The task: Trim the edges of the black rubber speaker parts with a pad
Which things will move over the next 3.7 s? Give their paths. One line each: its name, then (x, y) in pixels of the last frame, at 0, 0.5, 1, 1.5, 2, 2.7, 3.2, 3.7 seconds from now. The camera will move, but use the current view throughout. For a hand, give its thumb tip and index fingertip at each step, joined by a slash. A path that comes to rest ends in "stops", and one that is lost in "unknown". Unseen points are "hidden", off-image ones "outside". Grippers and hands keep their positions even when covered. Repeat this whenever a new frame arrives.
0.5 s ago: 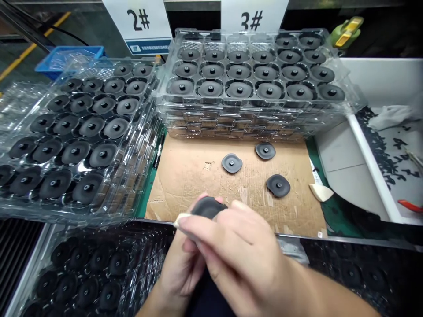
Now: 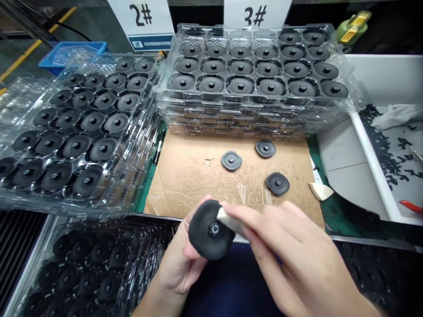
cream wedge-shaped pad: (231, 222) (180, 235) (211, 194) stops
black rubber speaker part: (212, 229) (204, 233) (196, 236) (199, 230) (201, 256) (224, 266) (208, 243) (177, 218)
right hand: (245, 237)/(220, 215) (217, 232)/(189, 233) (222, 194)/(211, 186) (230, 209)/(220, 201) (213, 265)/(205, 249) (248, 274)/(249, 274) unknown

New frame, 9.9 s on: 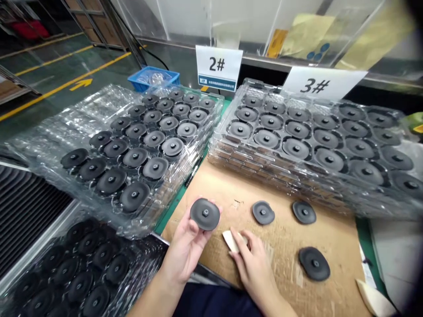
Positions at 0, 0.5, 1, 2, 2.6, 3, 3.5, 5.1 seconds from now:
cream wedge-shaped pad: (231, 241) (235, 248) (237, 275) (254, 288) (245, 258) (242, 250) (240, 248) (263, 248)
black rubber speaker part: (205, 214) (212, 234) (245, 267) (247, 289) outside (234, 288) (231, 266) outside
left hand: (193, 218)/(199, 198) (201, 240)/(208, 212) (241, 284)/(234, 240) (248, 311)/(242, 250) (241, 307)/(239, 258) (222, 296)/(228, 249) (216, 265)/(224, 237) outside/(244, 266)
right hand: (234, 252)/(231, 232) (238, 259)/(232, 244) (264, 306)/(249, 281) outside/(275, 303) outside/(247, 309) (255, 258)/(246, 242) (248, 261)/(241, 245) (291, 278)/(273, 253)

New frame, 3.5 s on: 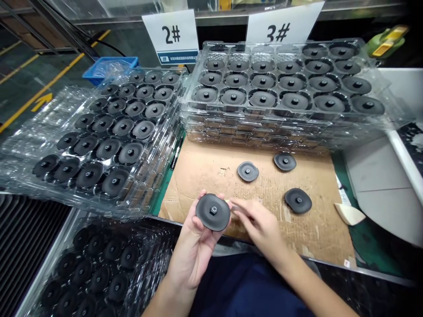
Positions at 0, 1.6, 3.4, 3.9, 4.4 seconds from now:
cream wedge-shaped pad: (232, 205) (244, 190) (263, 198) (204, 232) (264, 203)
black rubber speaker part: (213, 212) (223, 237) (223, 212) (235, 218) (211, 213)
left hand: (197, 213)/(205, 192) (199, 251)/(219, 204) (214, 219)/(218, 193) (235, 225)/(238, 206) (199, 219)/(211, 194)
right hand: (236, 210)/(229, 200) (258, 199)/(239, 183) (263, 207)/(257, 183) (219, 245)/(197, 221) (271, 205)/(265, 189)

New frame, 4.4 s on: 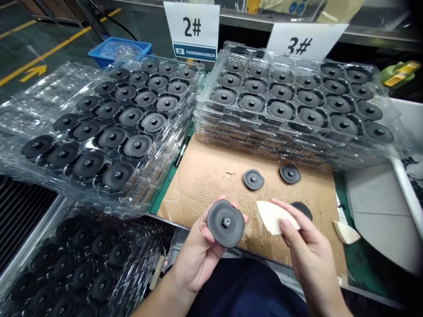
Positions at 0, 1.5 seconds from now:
cream wedge-shaped pad: (275, 217) (247, 186)
black rubber speaker part: (225, 223) (233, 242)
left hand: (216, 228)/(224, 201) (224, 244)/(237, 212)
right hand: (283, 219)/(277, 202) (255, 200)/(240, 185)

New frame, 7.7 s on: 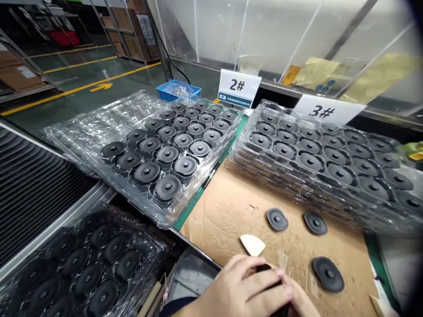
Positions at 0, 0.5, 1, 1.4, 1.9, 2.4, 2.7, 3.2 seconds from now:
cream wedge-shaped pad: (252, 245) (251, 241) (275, 254) (286, 263) (330, 295) (292, 278) (265, 257) (298, 261)
black rubber speaker part: (271, 286) (216, 229) (248, 244) (282, 257) (305, 283) (293, 300) (280, 280) (270, 275)
left hand: (269, 315)/(295, 287) (205, 226)/(210, 213) (248, 252)/(244, 230) (288, 271)/(275, 244) (310, 291)/(293, 254) (300, 290)/(286, 260) (269, 277)/(270, 252) (274, 274)/(265, 246)

